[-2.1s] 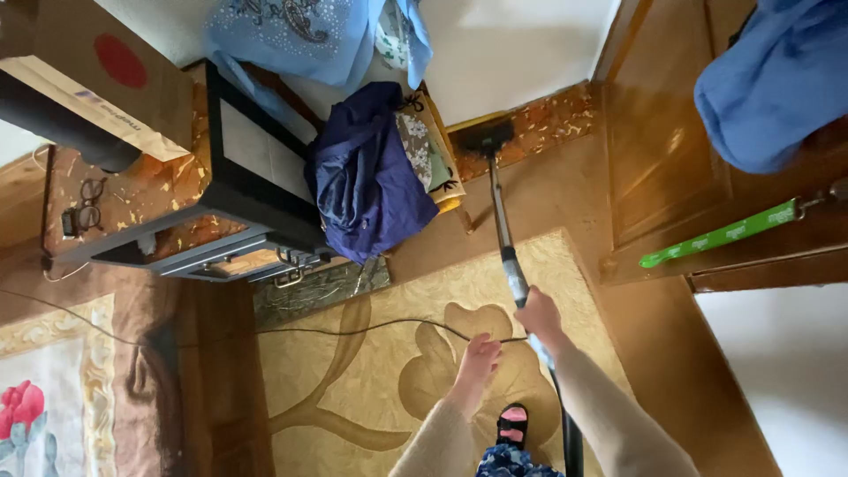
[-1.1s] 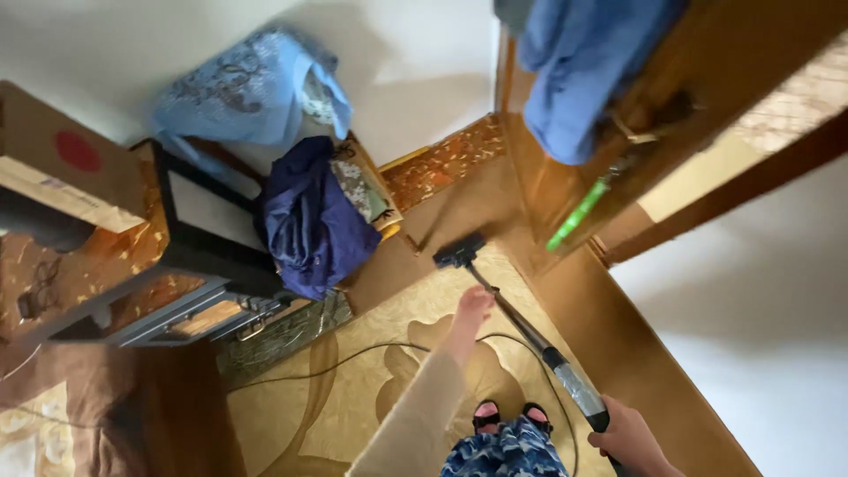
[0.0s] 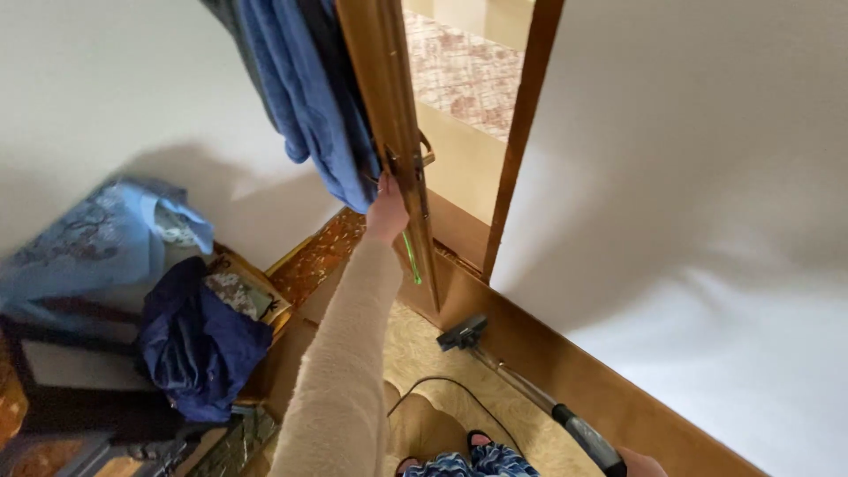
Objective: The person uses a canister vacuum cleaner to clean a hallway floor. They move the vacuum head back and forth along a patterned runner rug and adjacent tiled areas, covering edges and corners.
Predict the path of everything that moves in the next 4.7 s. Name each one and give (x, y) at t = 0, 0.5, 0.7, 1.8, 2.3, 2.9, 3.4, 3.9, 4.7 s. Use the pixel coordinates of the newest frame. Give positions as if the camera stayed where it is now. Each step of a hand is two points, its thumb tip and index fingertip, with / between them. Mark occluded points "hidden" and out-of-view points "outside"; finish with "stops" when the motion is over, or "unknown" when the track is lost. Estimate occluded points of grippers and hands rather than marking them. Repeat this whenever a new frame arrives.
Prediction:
vacuum wand with floor head and hose: hidden (540, 375) (544, 357) (590, 347) (601, 361) (598, 362) (544, 343) (431, 318) (475, 319)
brown wooden panel door: (395, 139) (385, 147) (351, 151) (248, 210) (262, 190) stops
left hand: (396, 210)/(389, 176) (384, 219)/(379, 176) (358, 229)/(351, 188) (260, 290)/(223, 279) (254, 277)/(202, 273) (319, 313)/(294, 317) (489, 335)/(488, 339) (457, 310)/(454, 318) (477, 329)/(475, 333)

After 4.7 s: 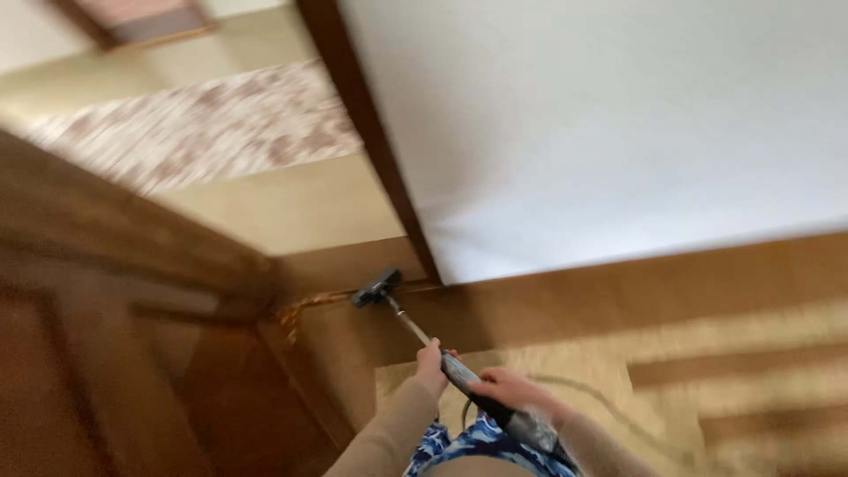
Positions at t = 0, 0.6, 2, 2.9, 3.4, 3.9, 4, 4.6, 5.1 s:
vacuum wand with floor head and hose: (424, 339) (491, 310) (535, 275) (468, 281) (459, 286) (442, 325) (436, 341) (415, 398) (339, 444)
red and white vacuum canister: hidden outside outside (801, 373) (743, 361) (696, 371) (685, 381) outside outside
left hand: (438, 340)/(441, 344) (498, 305)/(497, 311) (519, 261)/(517, 268) (443, 265)/(444, 280) (436, 272)/(439, 287) (423, 317)/(427, 329) (421, 332)/(425, 344) (420, 376)/(420, 387) (358, 427)/(367, 432)
right hand: (468, 384)/(479, 394) (659, 373)/(691, 376) (673, 357)/(707, 341) (495, 308)/(506, 272) (497, 310)/(511, 277) (518, 373)/(527, 360) (512, 390)/(527, 381) outside/(407, 462) outside

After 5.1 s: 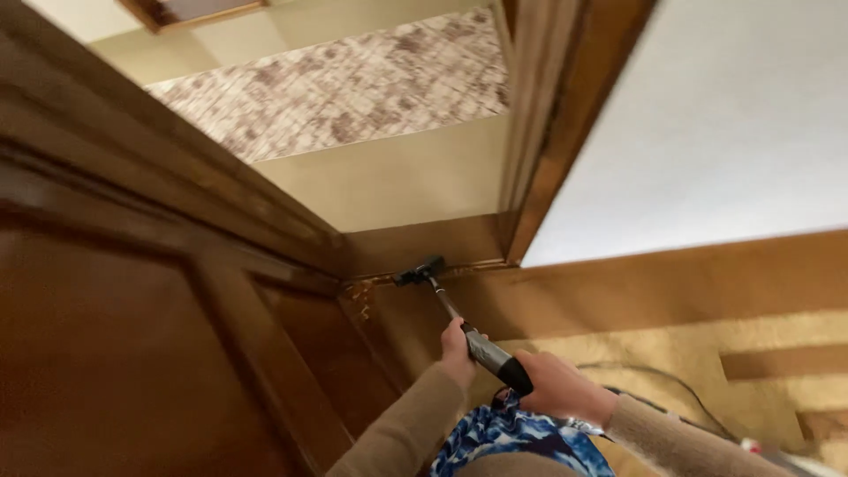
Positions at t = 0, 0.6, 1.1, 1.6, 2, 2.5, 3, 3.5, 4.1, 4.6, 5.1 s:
vacuum wand with floor head and hose: (457, 319) (406, 324) (342, 306) (328, 304) (365, 297) (441, 283) (483, 268) (492, 278) (495, 294) (501, 272) (485, 254)
left hand: (461, 319)/(466, 326) (415, 326)/(425, 328) (361, 311)/(374, 314) (350, 308)/(361, 315) (387, 301)/(393, 309) (459, 294)/(461, 299) (502, 282)/(503, 286) (508, 297)/(502, 302) (518, 319)/(519, 322) (514, 285)/(512, 289) (491, 268)/(498, 274)
right hand: (510, 395)/(514, 380) (476, 360)/(457, 337) (395, 320)/(378, 306) (373, 329)/(366, 315) (418, 333)/(409, 314) (515, 333)/(505, 324) (531, 342)/(534, 329) (519, 365)/(528, 352) (521, 390)/(531, 378) (535, 361)/(541, 346) (511, 327)/(525, 318)

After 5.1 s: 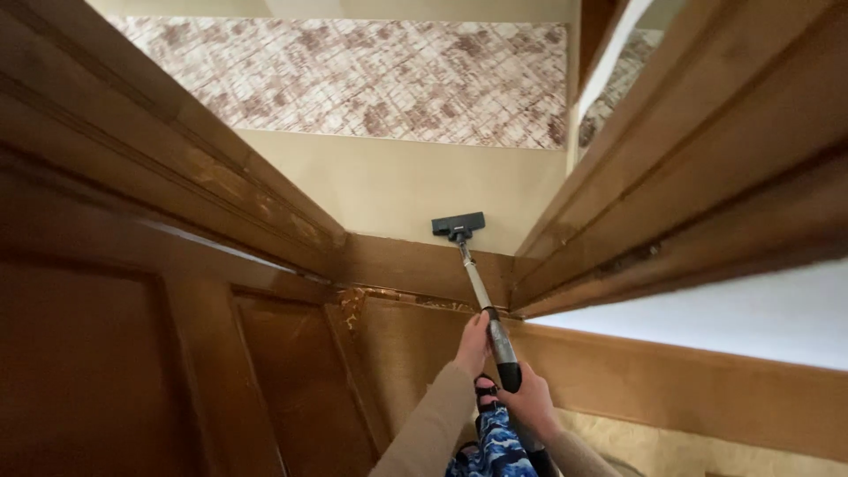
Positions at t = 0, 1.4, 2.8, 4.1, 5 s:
vacuum wand with floor head and hose: (484, 299) (418, 202) (383, 210) (364, 154) (347, 119)
left hand: (486, 313)/(492, 321) (425, 341)/(419, 337) (433, 334)/(446, 327) (416, 250)/(417, 251) (424, 161)/(436, 168)
right hand: (493, 387)/(509, 379) (403, 245)/(420, 239) (385, 265)/(396, 249) (367, 187)/(378, 181) (374, 140)/(376, 131)

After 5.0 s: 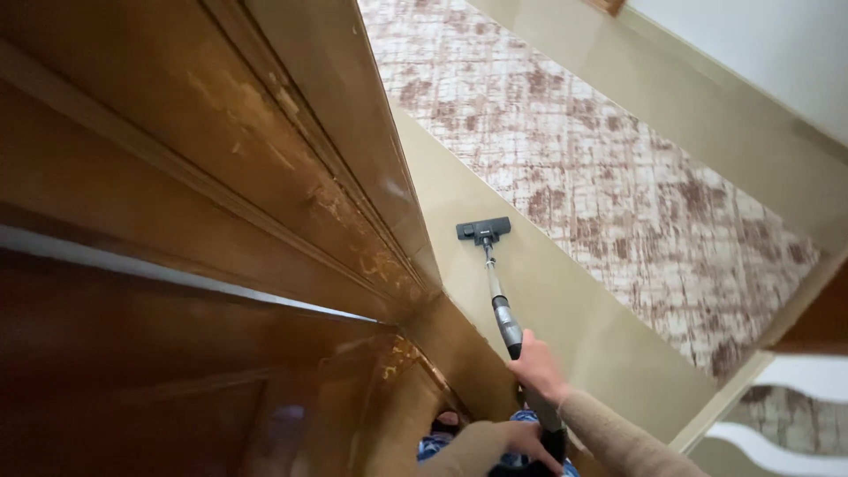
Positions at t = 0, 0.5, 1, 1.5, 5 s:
vacuum wand with floor head and hose: (498, 299) (460, 216) (460, 200) (464, 216) (406, 280)
left hand: (557, 470)/(558, 434) (532, 342)/(512, 321) (524, 311)/(514, 301) (511, 343)/(503, 332) (399, 303)/(388, 298)
right hand: (513, 362)/(521, 350) (483, 253)/(484, 247) (476, 235)/(478, 226) (476, 264)/(478, 256) unknown

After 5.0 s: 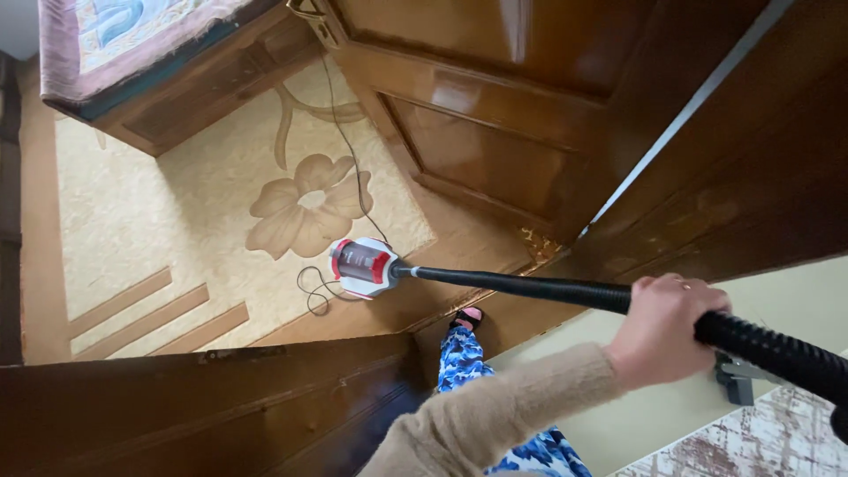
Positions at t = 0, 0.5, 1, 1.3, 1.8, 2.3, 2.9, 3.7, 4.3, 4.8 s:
vacuum wand with floor head and hose: (749, 371) (769, 382) outside outside (801, 443) outside outside (823, 409) (819, 414) (761, 422)
red and white vacuum canister: (364, 266) (382, 271) (431, 267) (447, 273) (445, 280) (445, 280) (455, 251) (450, 232) (532, 282) (565, 294)
left hand: (703, 343)/(719, 332) (724, 369)/(729, 369) (588, 341)/(619, 328) (571, 346)/(584, 350) (532, 385)/(531, 381) (464, 343)/(478, 341) (536, 339)/(556, 337) (587, 329)/(603, 337) (731, 446)/(751, 463) (687, 438)/(712, 453)

